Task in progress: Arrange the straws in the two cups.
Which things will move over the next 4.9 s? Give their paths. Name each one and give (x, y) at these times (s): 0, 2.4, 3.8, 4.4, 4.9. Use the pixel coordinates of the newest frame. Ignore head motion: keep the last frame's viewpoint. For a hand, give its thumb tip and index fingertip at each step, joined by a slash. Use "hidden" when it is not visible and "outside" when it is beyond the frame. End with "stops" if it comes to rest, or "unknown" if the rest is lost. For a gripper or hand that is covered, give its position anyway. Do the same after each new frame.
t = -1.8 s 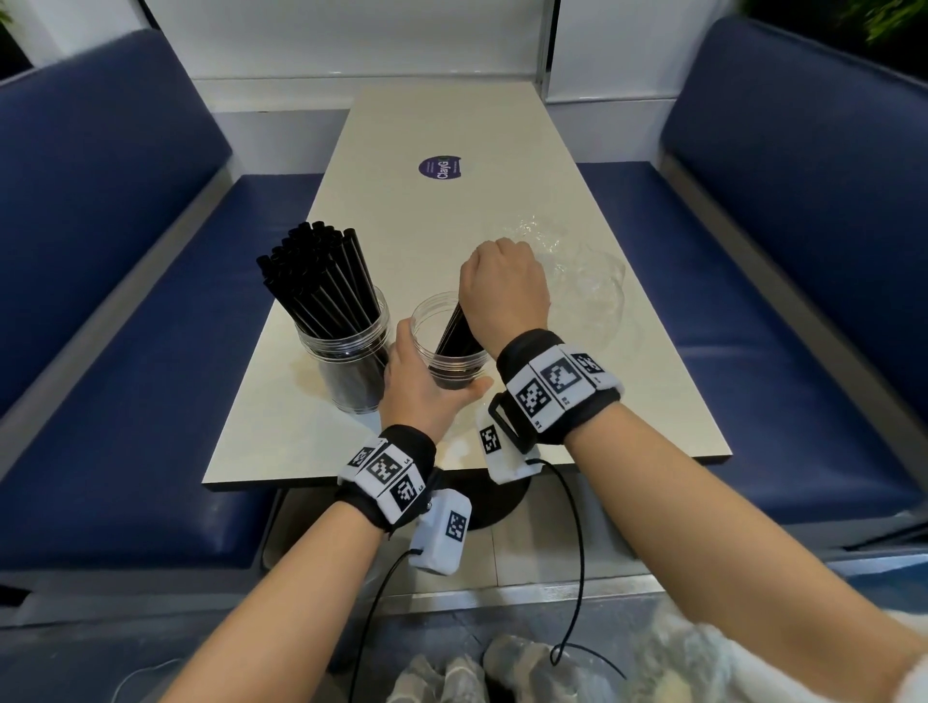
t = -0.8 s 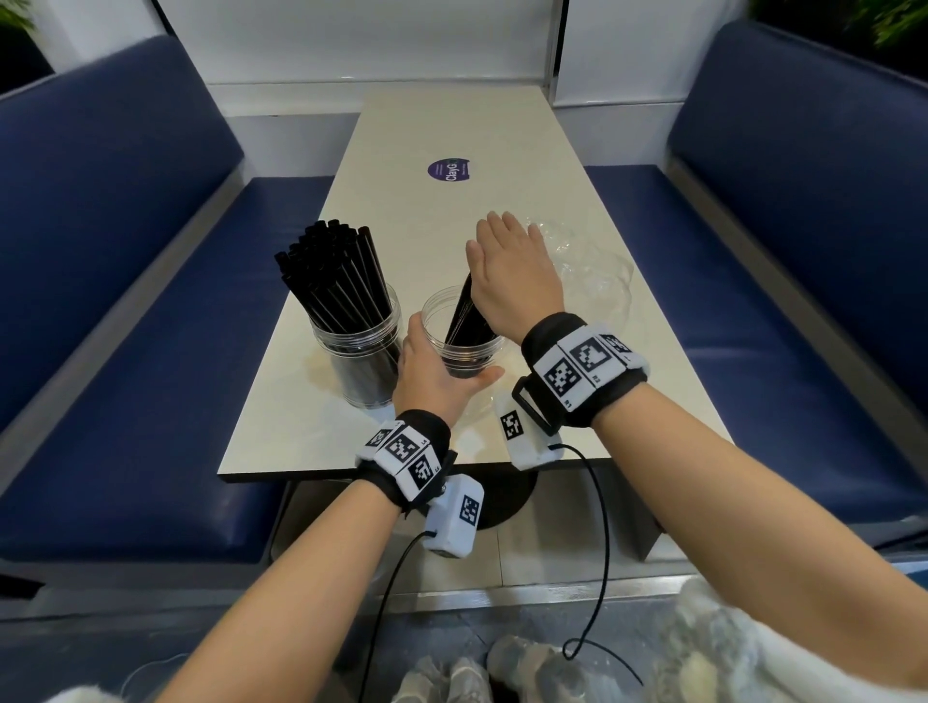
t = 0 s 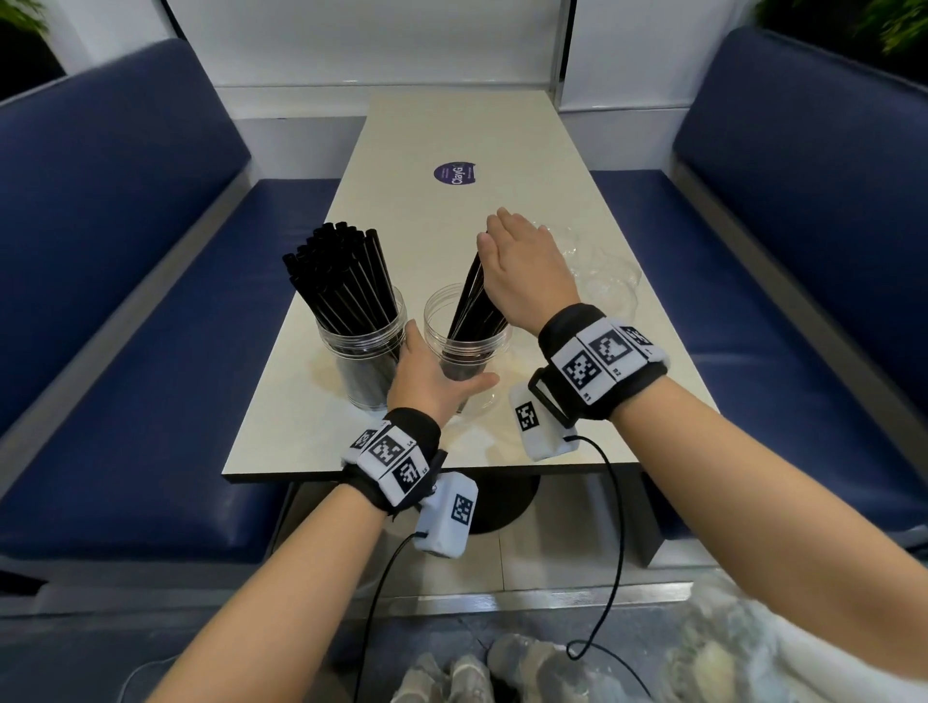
bunch of thin black straws: (476, 312) (492, 291) stops
bunch of thick black straws: (351, 299) (333, 326) (360, 312) stops
left hand: (498, 371)/(413, 316) (345, 355)/(317, 318) (381, 353)/(322, 298) (355, 350)/(316, 304) (371, 361)/(309, 307)
right hand: (488, 229)/(490, 237) (319, 273)/(315, 248) (347, 239)/(355, 239) (353, 248)/(348, 238) (343, 247)/(336, 239)

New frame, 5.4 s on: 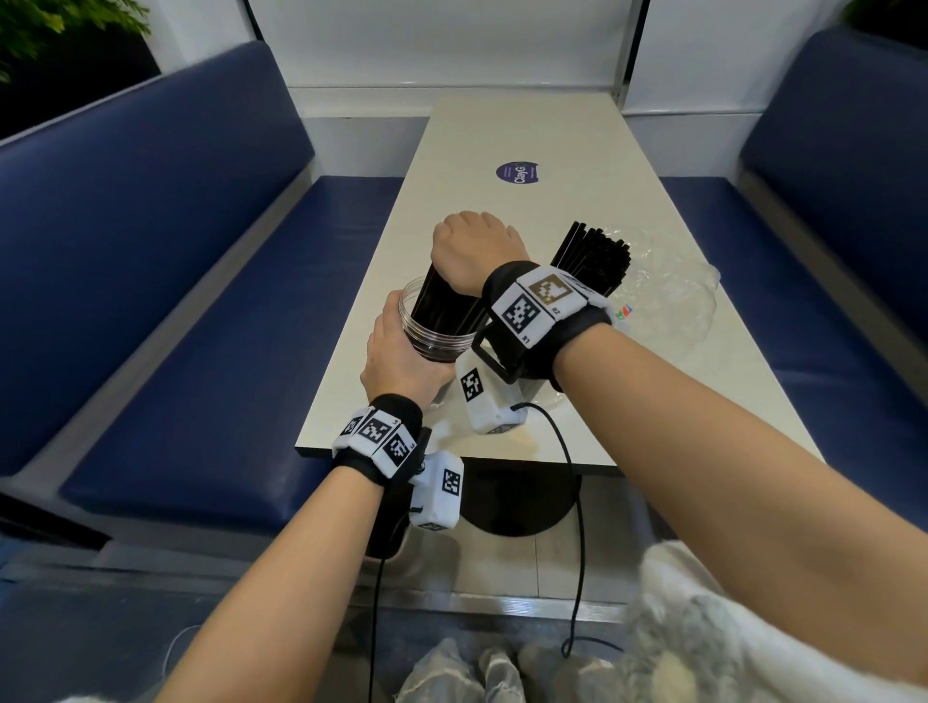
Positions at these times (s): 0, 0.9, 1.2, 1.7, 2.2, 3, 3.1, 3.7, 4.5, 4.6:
bunch of thick black straws: (445, 306) (421, 307) (425, 305) (427, 306) (430, 309) (426, 306) (428, 307) (427, 301) (440, 289) (440, 289)
left hand: (453, 348)/(396, 288) (446, 321)/(395, 290) (456, 335)/(393, 289) (453, 341)/(390, 290) (466, 335)/(404, 292) (459, 350)/(405, 300) (460, 354)/(403, 300) (469, 352)/(394, 299) (643, 447)/(644, 397) (676, 425)/(667, 360)
right hand: (450, 238)/(448, 239) (407, 238)/(410, 233) (408, 231)/(410, 234) (407, 232)/(409, 233) (407, 228)/(409, 224) (406, 229)/(410, 235) (409, 226)/(411, 235) (418, 221)/(415, 211) (739, 346)/(730, 333) (727, 293)/(735, 257)

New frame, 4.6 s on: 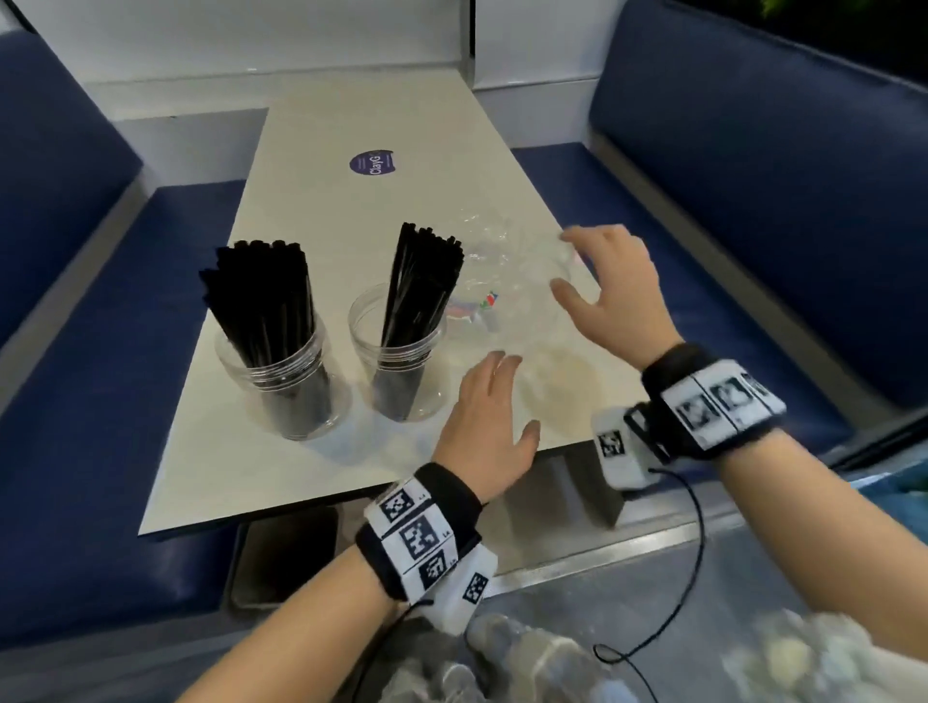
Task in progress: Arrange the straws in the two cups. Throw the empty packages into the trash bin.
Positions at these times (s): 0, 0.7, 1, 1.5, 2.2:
empty clear plastic packages: (510, 283) (519, 293) (539, 300) (602, 334) (516, 415)
left hand: (536, 414)/(519, 350) (535, 336)/(485, 288) (542, 341)/(506, 326) (567, 366)/(593, 311) (536, 439)/(527, 356)
right hand: (554, 278)/(560, 238) (581, 344)/(572, 296) (582, 357)/(570, 343) (586, 360)/(603, 253) (505, 429)/(526, 348)

